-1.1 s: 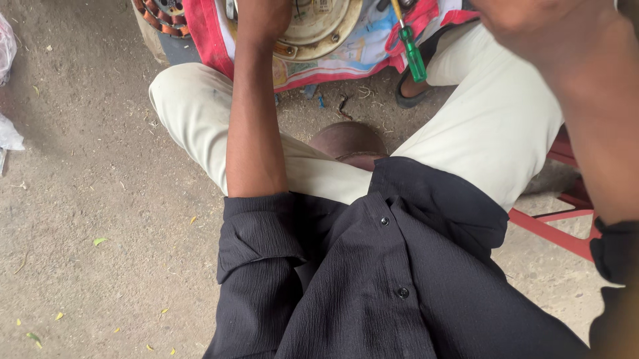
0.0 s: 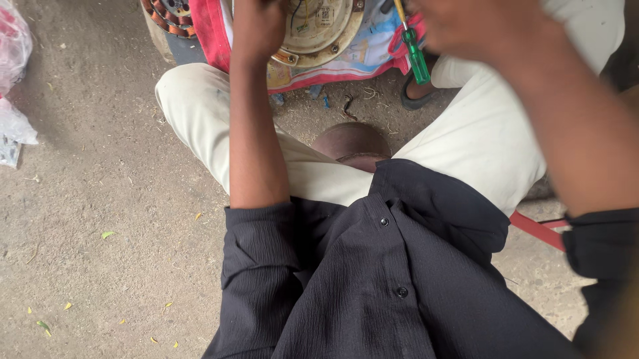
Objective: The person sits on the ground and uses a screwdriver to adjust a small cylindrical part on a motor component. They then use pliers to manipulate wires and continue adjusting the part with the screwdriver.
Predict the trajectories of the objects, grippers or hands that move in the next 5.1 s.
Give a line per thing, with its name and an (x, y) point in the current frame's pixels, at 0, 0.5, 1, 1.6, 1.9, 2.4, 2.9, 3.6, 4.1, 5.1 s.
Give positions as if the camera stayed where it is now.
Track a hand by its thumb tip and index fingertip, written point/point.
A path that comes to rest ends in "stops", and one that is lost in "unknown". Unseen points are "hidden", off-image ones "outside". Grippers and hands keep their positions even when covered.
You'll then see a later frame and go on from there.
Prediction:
green-handled screwdriver with steel shaft: hidden (381, 50) (455, 26) outside outside outside stops
right hand: (439, 34)/(435, 21) (393, 63)/(367, 43) (466, 33)/(456, 24) outside outside outside outside outside outside (335, 44)/(334, 44)

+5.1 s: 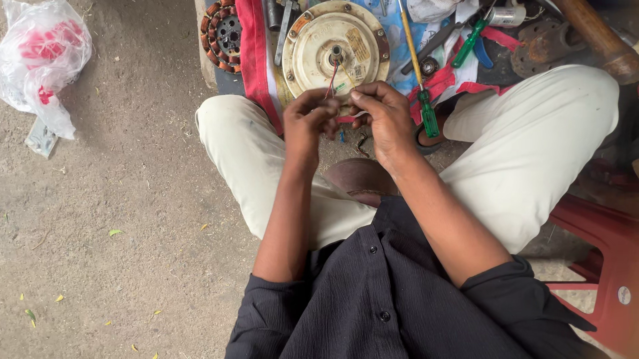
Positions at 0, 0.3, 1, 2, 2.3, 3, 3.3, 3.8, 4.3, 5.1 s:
round cream fan motor with wires: (335, 56) (335, 56) (335, 59) (340, 58) (366, 47) (361, 50) stops
small metal clamp with bolts: outside outside outside outside outside outside outside (427, 55) (405, 58) (390, 52)
left hand: (325, 103)/(330, 96) (327, 90)/(331, 90) (306, 79)/(316, 90) (302, 92)/(290, 81) (318, 88)/(313, 76) (305, 69)/(303, 67) (304, 57)/(301, 60) (355, 74)/(346, 71) (357, 28)/(346, 29) (354, 35)/(358, 32)
right hand: (356, 95)/(354, 95) (360, 101)/(357, 100) (370, 100)/(367, 99) (387, 71)/(403, 51) (409, 83)/(427, 56) outside outside (420, 58)/(428, 34) (405, 67)/(400, 44) (391, 65)/(390, 38)

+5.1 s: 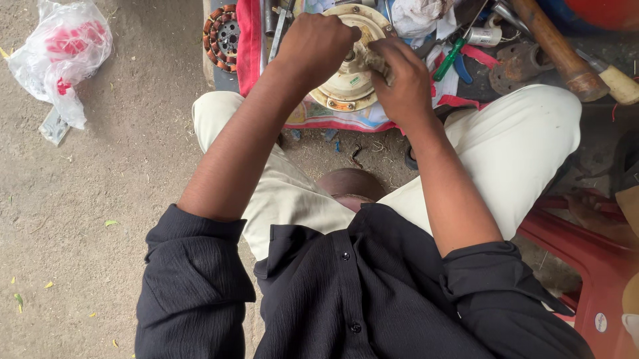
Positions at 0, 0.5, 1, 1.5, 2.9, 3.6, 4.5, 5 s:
small metal clamp with bolts: (372, 60) (365, 56) (343, 95) (344, 94) (349, 71) (356, 69) (349, 61) (351, 61)
left hand: (342, 44)/(347, 41) (346, 46)/(350, 41) (342, 78)/(343, 73) (339, 78)/(339, 73) (352, 77)/(345, 63) (349, 79)/(344, 60) (347, 73)/(340, 53) (346, 74)/(338, 53)
right hand: (374, 73)/(372, 46) (368, 62)/(365, 41) (355, 99)/(358, 88) (350, 89)/(355, 85) (358, 73)/(365, 71) (359, 69)/(374, 44) (354, 61)/(366, 36) (353, 62)/(365, 37)

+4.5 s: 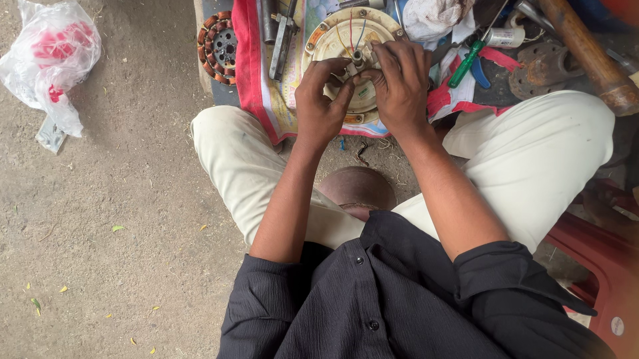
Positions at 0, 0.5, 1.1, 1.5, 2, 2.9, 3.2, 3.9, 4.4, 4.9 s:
small metal clamp with bolts: (357, 70) (360, 70) (362, 85) (351, 108) (352, 104) (354, 90) (355, 73) (354, 72) stops
left hand: (355, 81)/(347, 61) (354, 82)/(345, 61) (366, 105)/(359, 83) (363, 120)/(350, 87) (360, 117)/(344, 83) (361, 102)/(345, 75) (356, 87)/(343, 61) (355, 79)/(346, 54) stops
right hand: (362, 69)/(375, 42) (362, 70)/(374, 43) (371, 97)/(384, 69) (369, 109)/(367, 83) (365, 106)/(368, 85) (370, 89)/(370, 70) (370, 75)/(372, 55) (364, 71)/(377, 63) (362, 74)/(366, 72) (364, 71)/(369, 72)

